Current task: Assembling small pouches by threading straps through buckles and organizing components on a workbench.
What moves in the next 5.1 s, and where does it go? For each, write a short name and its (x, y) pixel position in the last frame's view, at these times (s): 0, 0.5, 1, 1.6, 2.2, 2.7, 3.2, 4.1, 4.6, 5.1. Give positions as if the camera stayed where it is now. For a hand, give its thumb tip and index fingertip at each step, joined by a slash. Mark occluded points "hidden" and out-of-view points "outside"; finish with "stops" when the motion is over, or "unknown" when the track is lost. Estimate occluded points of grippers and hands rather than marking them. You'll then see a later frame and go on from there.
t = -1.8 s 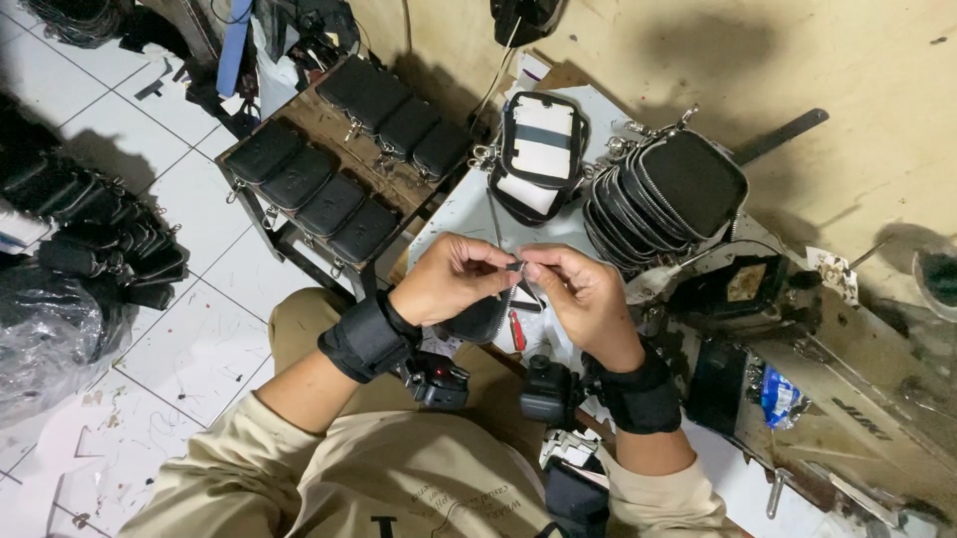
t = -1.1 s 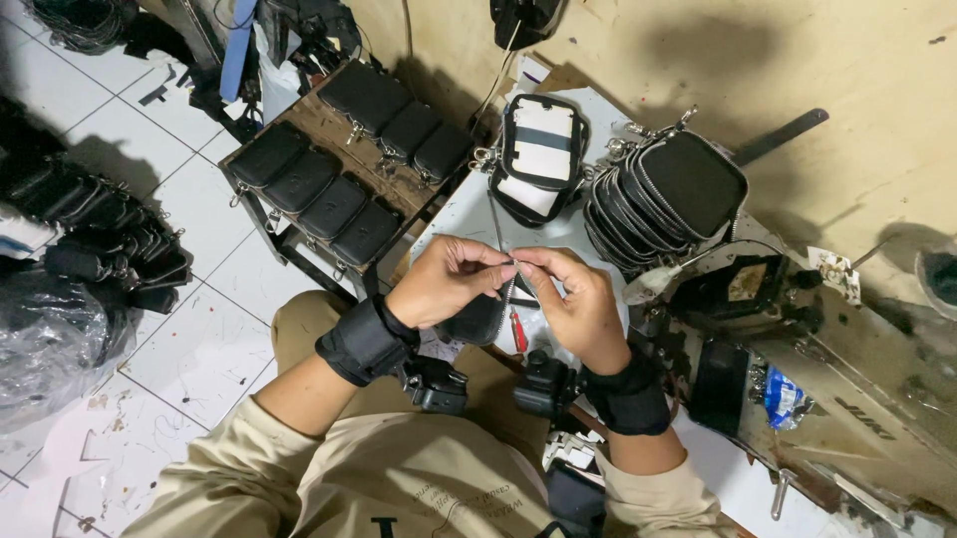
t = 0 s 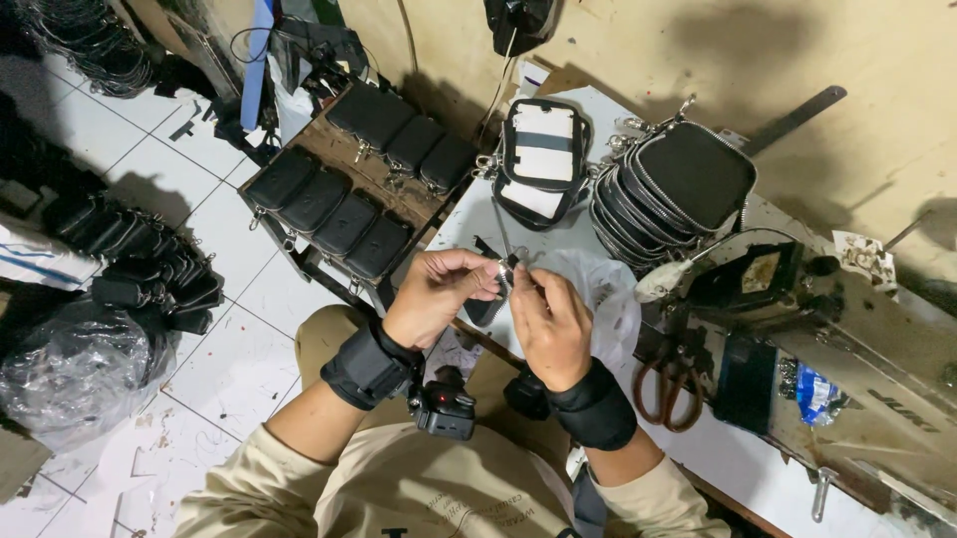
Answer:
right hand: (524, 272)/(518, 266) (521, 275)/(516, 268) (497, 292)/(508, 287) (500, 293)/(503, 293) (496, 293)/(500, 296) (496, 294)/(502, 297) (499, 288)/(502, 291) (492, 287)/(504, 289) (495, 288)/(500, 290) (496, 289)/(498, 295)

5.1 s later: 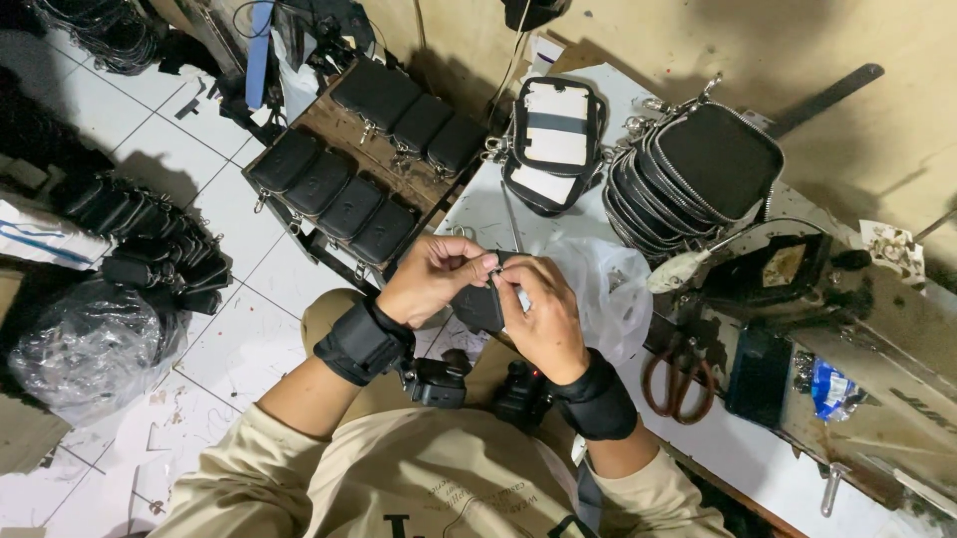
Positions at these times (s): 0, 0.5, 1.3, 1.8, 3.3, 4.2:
black zippered pouch: (478, 305) (477, 301) (461, 294) (420, 290) (445, 290) (459, 289)
red-handled screwdriver: (519, 247) (519, 247) (519, 247) (521, 256) (575, 331) (569, 328)
left hand: (499, 259)/(497, 263) (492, 246)/(492, 263) (475, 250)/(482, 248) (446, 243)/(450, 249) (459, 228)/(463, 234) (484, 265)/(488, 245)
right hand: (500, 276)/(502, 282) (495, 278)/(504, 278) (527, 263)/(527, 268) (528, 264)/(537, 258) (470, 296)/(490, 301) (464, 294)/(502, 302)

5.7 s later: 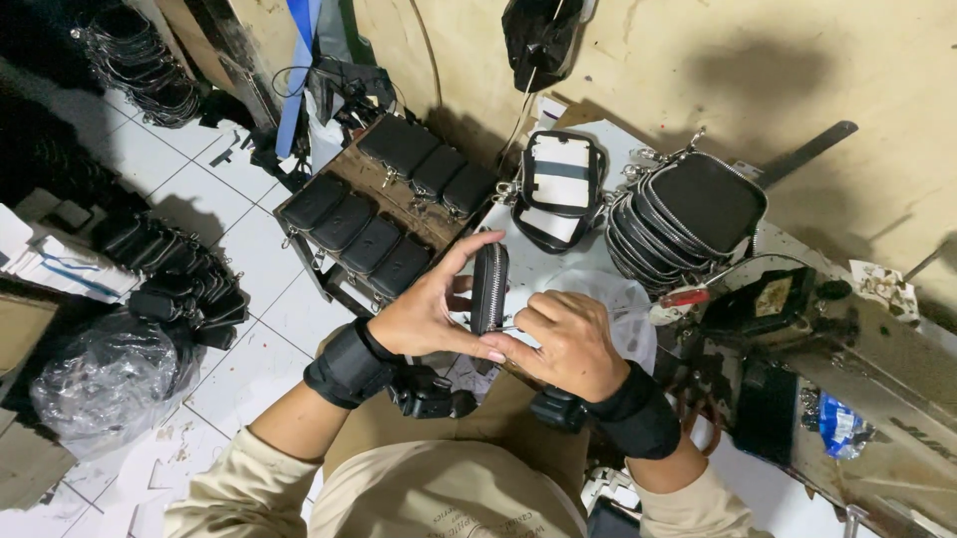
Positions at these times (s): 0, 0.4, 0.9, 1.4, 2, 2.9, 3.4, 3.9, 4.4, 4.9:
black zippered pouch: (489, 288) (489, 291) (476, 317) (464, 326) (460, 335) (475, 324) (483, 321) (497, 323) stops
red-handled screwdriver: (621, 309) (622, 303) (612, 302) (614, 303) (619, 300) (589, 303) stops
left hand: (498, 355)/(500, 229) (508, 351)/(475, 209) (472, 274)/(489, 250) (497, 287)/(495, 287) (486, 287)/(488, 291) (491, 264)/(493, 277) (505, 271)/(502, 277) (502, 268)/(505, 284) stops
right hand: (487, 338)/(523, 333) (499, 313)/(526, 322) (495, 308)/(524, 315) (491, 307)/(525, 309) (486, 299)/(524, 306) (497, 304)/(504, 298) (495, 297)/(500, 298) (511, 298)/(515, 302) stops

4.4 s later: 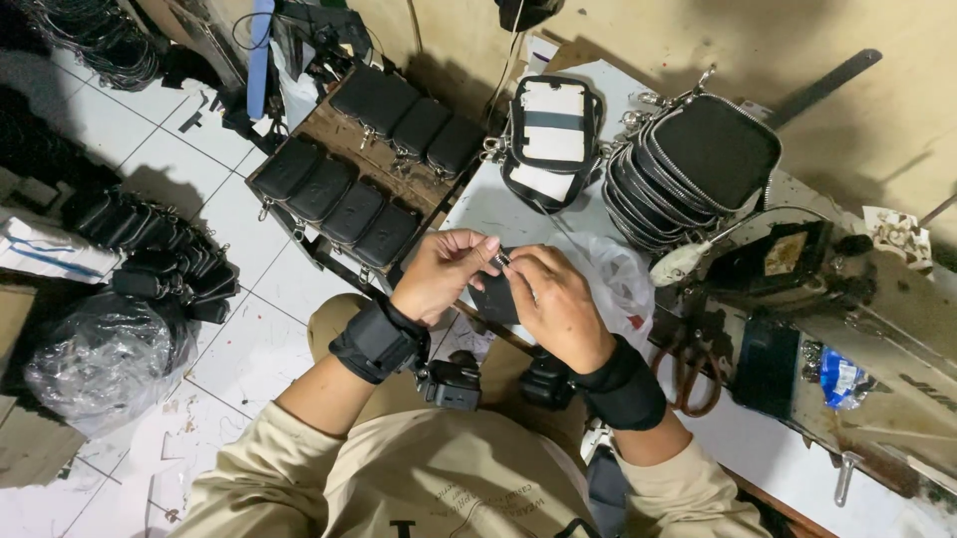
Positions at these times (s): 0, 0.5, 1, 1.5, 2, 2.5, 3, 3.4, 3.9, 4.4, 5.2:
right hand: (508, 270)/(510, 272) (503, 269)/(510, 271) (504, 268)/(509, 259) (500, 271)/(509, 258) (499, 270)/(513, 266) (501, 269)/(515, 259) (507, 269)/(515, 250) (504, 269)/(509, 261) (496, 273)/(510, 261) (503, 272)/(512, 273) (502, 275)/(509, 277)

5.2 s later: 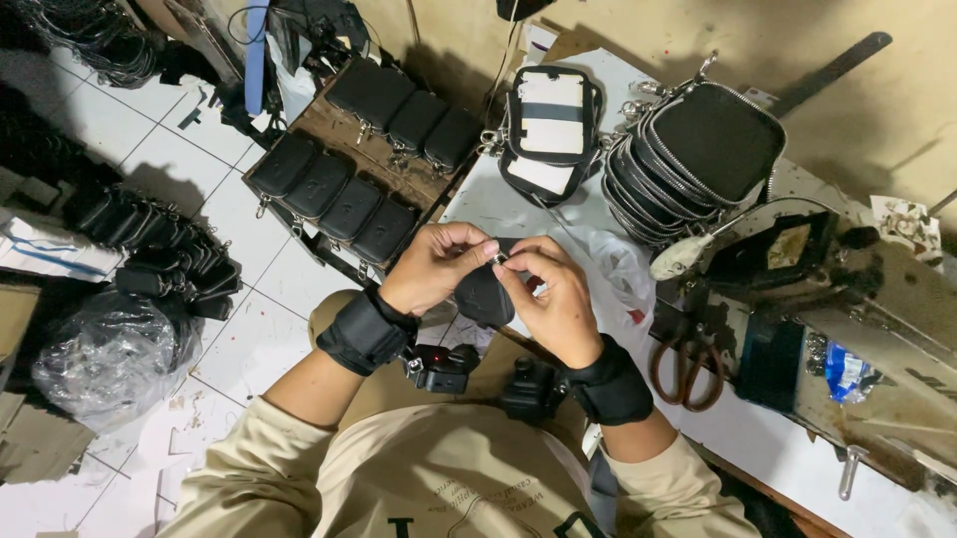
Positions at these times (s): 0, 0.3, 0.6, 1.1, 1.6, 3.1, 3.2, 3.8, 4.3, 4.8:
black zippered pouch: (484, 293) (485, 293) (486, 294) (488, 290) (492, 296) (453, 290) (450, 290) (437, 288) (439, 295) (451, 267)
red-handled screwdriver: (592, 263) (592, 263) (592, 263) (592, 263) (592, 263) hidden hidden (581, 268) (575, 269) (583, 290)
left hand: (503, 242)/(502, 248) (503, 242)/(501, 252) (507, 247)/(503, 256) (506, 242)/(504, 252) (502, 267)/(501, 253) (466, 240)/(471, 249) (464, 239)/(469, 248) (464, 241)/(467, 248) (468, 247)/(470, 254) (452, 195)/(448, 206)
right hand: (500, 268)/(507, 270) (500, 268)/(504, 271) (500, 265)/(504, 271) (505, 267)/(511, 271) (505, 272)/(514, 276) (589, 254)/(581, 246) (575, 268)/(564, 264) (561, 269)/(552, 263) (529, 272)/(528, 261) (464, 301)/(486, 305)

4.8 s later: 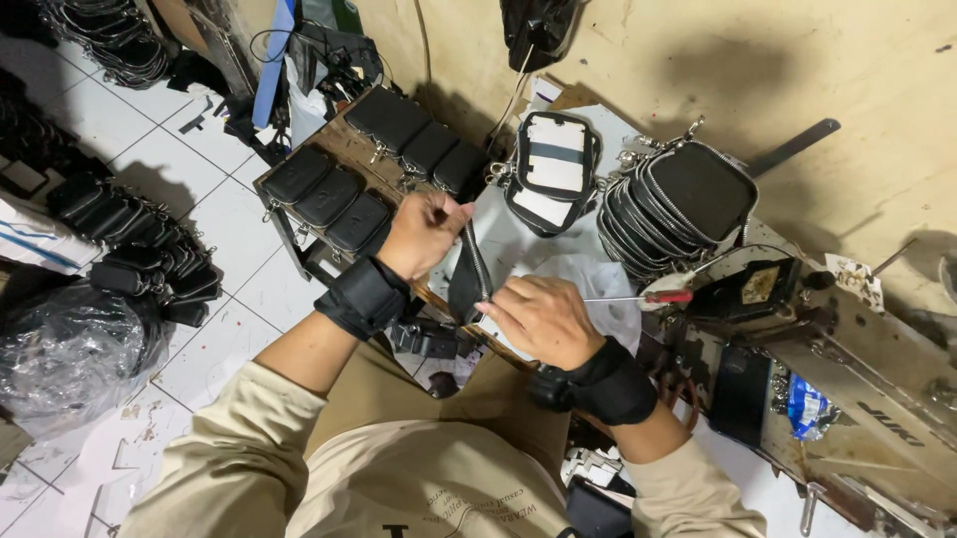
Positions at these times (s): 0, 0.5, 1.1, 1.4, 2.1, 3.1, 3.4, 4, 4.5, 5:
black zippered pouch: (470, 276) (483, 288) (494, 266) (496, 264) (497, 261) (491, 252) (486, 254) (466, 230) (467, 219) (463, 210)
red-handled screwdriver: (595, 300) (609, 292) (628, 303) (631, 302) (644, 295) (639, 312) (636, 320) (607, 312) (569, 287) (569, 287)
left hand: (475, 213)/(469, 223) (505, 263)/(493, 265) (506, 275)/(485, 235) (513, 270)/(506, 219) (505, 279)/(497, 203) (505, 277)/(488, 193) (503, 259)/(484, 200) (470, 193)/(452, 194) (479, 188)/(444, 187) (478, 177)/(441, 178)
right hand: (484, 305)/(501, 313) (503, 283)/(513, 292) (493, 305)/(514, 311) (495, 302)/(514, 309) (500, 295)/(521, 303) (493, 311)/(514, 308) (491, 316)/(508, 312) (508, 305)/(514, 288) (492, 275)/(501, 278) (487, 278)/(492, 278)

